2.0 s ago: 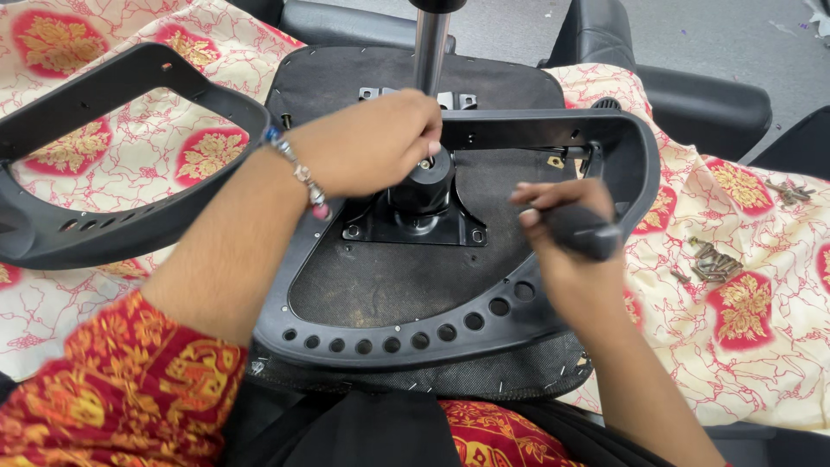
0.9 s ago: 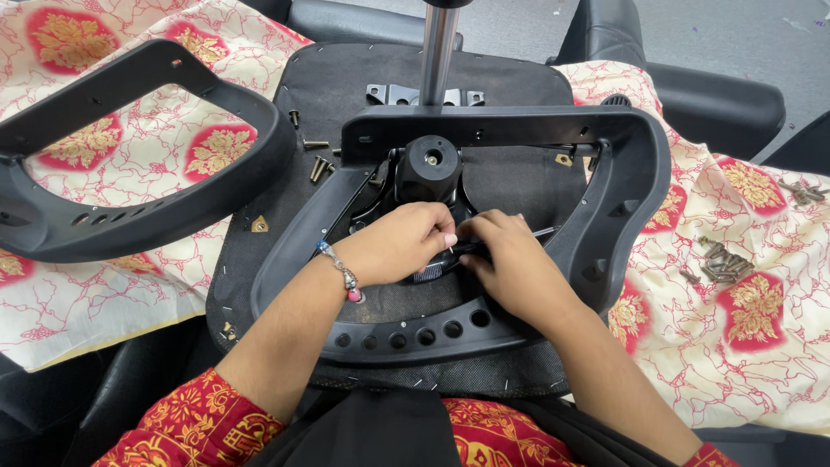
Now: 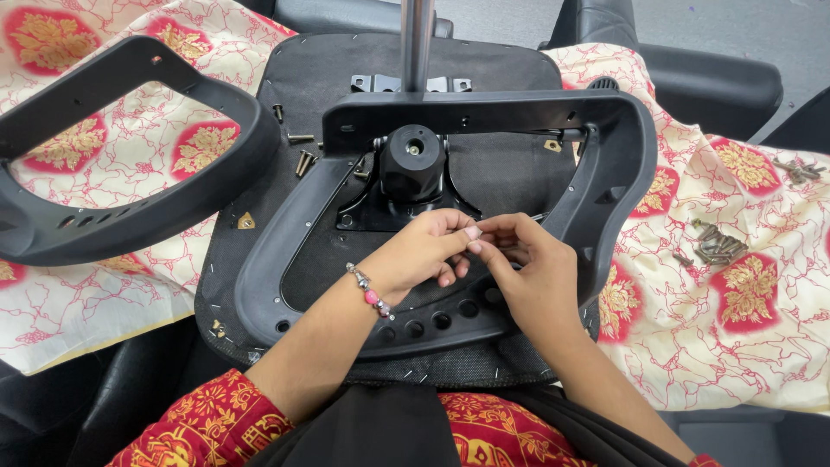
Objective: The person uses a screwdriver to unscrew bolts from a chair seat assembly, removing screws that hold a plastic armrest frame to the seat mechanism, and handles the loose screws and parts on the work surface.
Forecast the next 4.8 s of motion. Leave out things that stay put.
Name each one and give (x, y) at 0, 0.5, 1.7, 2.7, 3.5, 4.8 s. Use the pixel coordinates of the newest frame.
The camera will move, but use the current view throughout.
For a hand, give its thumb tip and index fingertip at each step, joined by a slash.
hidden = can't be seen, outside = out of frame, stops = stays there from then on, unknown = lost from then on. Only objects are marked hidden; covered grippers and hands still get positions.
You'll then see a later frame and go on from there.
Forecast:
small metal screw: (475, 239) (483, 237) (489, 258) (491, 271) hidden (496, 259)
left hand: (478, 230)/(483, 241) (485, 244)/(479, 245) (500, 269)/(499, 276) (500, 286)/(496, 276) (496, 276)/(502, 275) (498, 255)/(498, 272)
right hand: (475, 243)/(482, 227) (496, 231)/(500, 231) (502, 251)/(499, 256) (495, 261)/(492, 262) (497, 262)/(495, 264) (501, 260)/(503, 261)

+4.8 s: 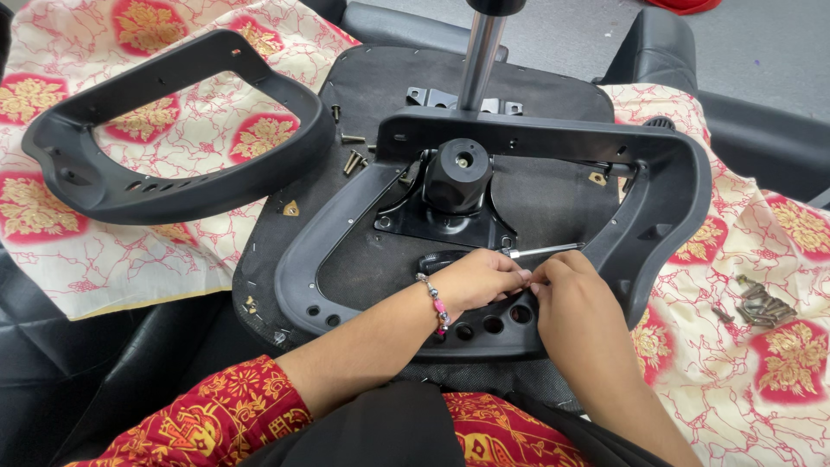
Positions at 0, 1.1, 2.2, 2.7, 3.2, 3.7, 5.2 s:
black-handled screwdriver: (490, 256) (479, 258) (481, 213) (637, 191) (629, 242) (632, 245) (621, 246)
left hand: (531, 277)/(529, 293) (529, 292)/(534, 290) (531, 296)/(535, 288) (533, 291)/(532, 272) (537, 291)/(533, 281) (532, 289)/(534, 282) (529, 285)/(534, 277)
right hand: (538, 282)/(540, 282) (506, 241)/(522, 227) (517, 227)/(508, 214) (578, 214)/(597, 207) (565, 258)/(586, 254) (572, 258)/(590, 256) (566, 259)/(583, 258)

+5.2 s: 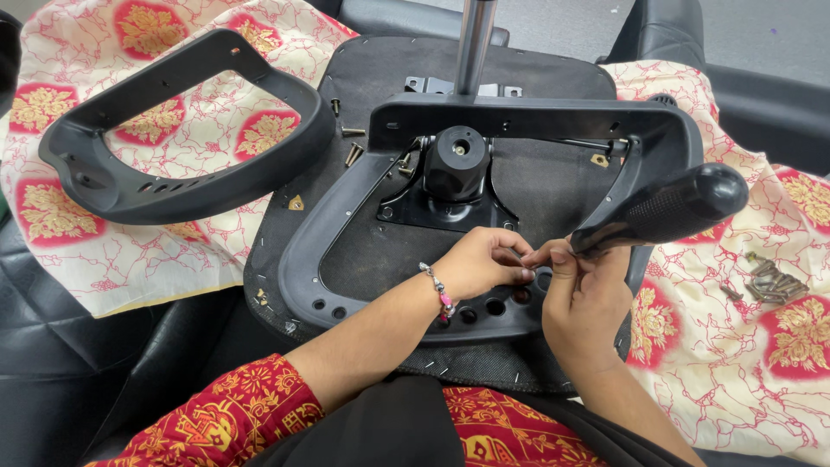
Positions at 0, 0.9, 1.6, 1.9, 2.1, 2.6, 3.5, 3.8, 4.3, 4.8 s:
black-handled screwdriver: (617, 230) (612, 207) (585, 209) (590, 206) (599, 203) (596, 191) (581, 202) (590, 184) (588, 204) (595, 218)
left hand: (530, 274)/(535, 266) (532, 267)/(540, 258) (530, 268)/(536, 255) (533, 270)/(540, 256) (526, 271)/(532, 256) (529, 274)/(533, 270) (529, 273)/(536, 275) (529, 276)/(533, 278) stops
right hand: (562, 246)/(579, 244) (561, 234)/(576, 232) (542, 239)/(554, 235) (537, 233)/(555, 236) (535, 233)/(558, 231) (544, 232)/(545, 227) (528, 237)/(549, 241) (545, 237)/(547, 236) (544, 245)/(560, 255) (536, 246)/(555, 254)

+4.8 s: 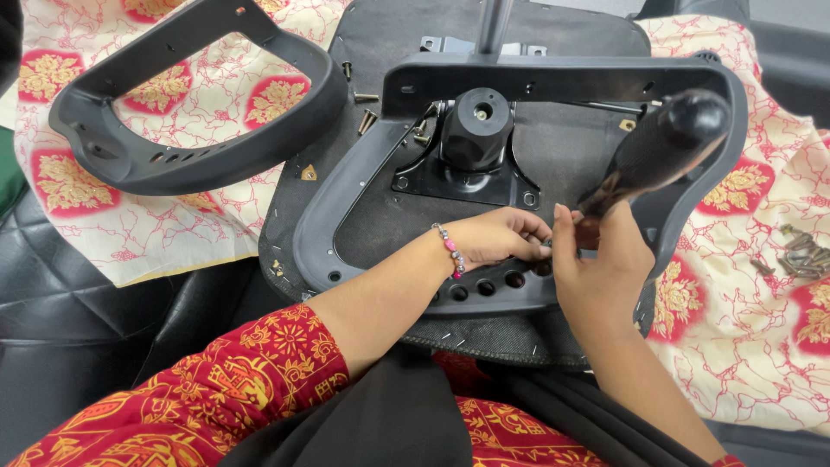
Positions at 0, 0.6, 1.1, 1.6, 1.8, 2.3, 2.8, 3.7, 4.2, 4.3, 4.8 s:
black-handled screwdriver: (625, 179) (642, 170) (643, 176) (637, 167) (637, 164) (648, 155) (642, 139) (640, 161) (654, 182) (651, 177) (621, 170)
left hand: (546, 256)/(555, 251) (555, 259)/(542, 257) (557, 254)/(542, 253) (559, 248)/(547, 251) (560, 247)/(546, 252) (564, 247)/(545, 250) (571, 244)/(552, 253) (569, 245)/(543, 251) (567, 250)/(541, 254) (568, 251)/(537, 253) (556, 252)/(560, 252)
right hand: (559, 210)/(580, 218) (573, 208)/(588, 202) (569, 208)/(595, 204) (563, 205)/(590, 205) (566, 201)/(588, 200) (599, 187)/(611, 163) (647, 153)/(596, 156) (601, 187)/(595, 173) (596, 187)/(631, 180) (595, 179)/(627, 179) (582, 200)/(580, 172)

